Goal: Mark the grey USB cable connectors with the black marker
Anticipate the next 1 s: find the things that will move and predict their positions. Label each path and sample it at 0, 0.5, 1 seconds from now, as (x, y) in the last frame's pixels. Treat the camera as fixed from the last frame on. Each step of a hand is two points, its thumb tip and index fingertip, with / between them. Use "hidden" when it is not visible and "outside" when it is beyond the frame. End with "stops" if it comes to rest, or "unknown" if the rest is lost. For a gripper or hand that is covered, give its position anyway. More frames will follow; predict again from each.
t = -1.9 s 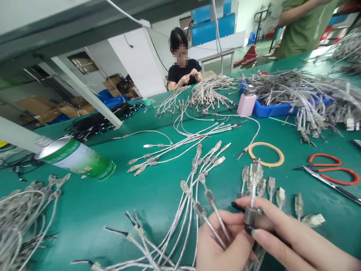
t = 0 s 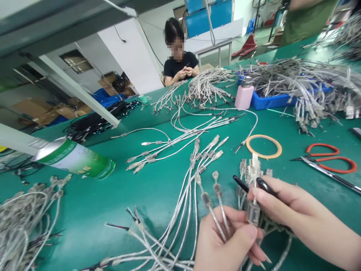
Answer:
black marker: (247, 189) (244, 197) (247, 206)
grey USB cable: (253, 213) (249, 209) (245, 208)
left hand: (258, 223)/(244, 222) (259, 221)/(242, 222) (251, 215)/(241, 217)
right hand: (252, 194)/(249, 206) (253, 221)/(235, 201) (252, 219)/(232, 201)

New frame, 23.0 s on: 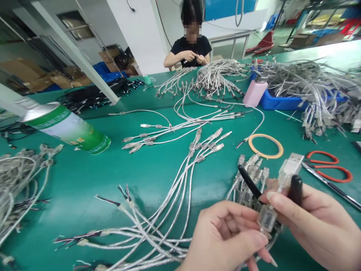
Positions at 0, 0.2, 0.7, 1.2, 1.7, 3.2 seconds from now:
black marker: (255, 190) (255, 198) (255, 196) (252, 191) (247, 193) (252, 192)
grey USB cable: (267, 219) (252, 209) (252, 210) (255, 209) stops
left hand: (272, 237)/(257, 221) (259, 220)/(244, 220) (256, 216)/(240, 218) (264, 222)/(244, 215) (254, 218)/(250, 216) (253, 222)/(247, 226)
right hand: (268, 197)/(262, 202) (263, 207)/(243, 192) (261, 209)/(242, 200) (267, 197)/(267, 218) (262, 199)/(250, 206) (260, 205)/(262, 224)

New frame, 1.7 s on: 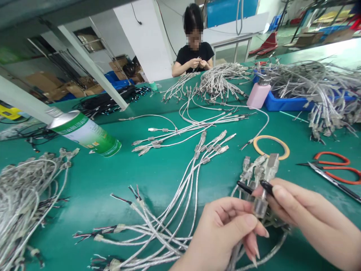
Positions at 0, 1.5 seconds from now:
left hand: (259, 214)/(255, 213) (258, 219)/(253, 224)
right hand: (266, 197)/(255, 204) (264, 203)/(268, 222)

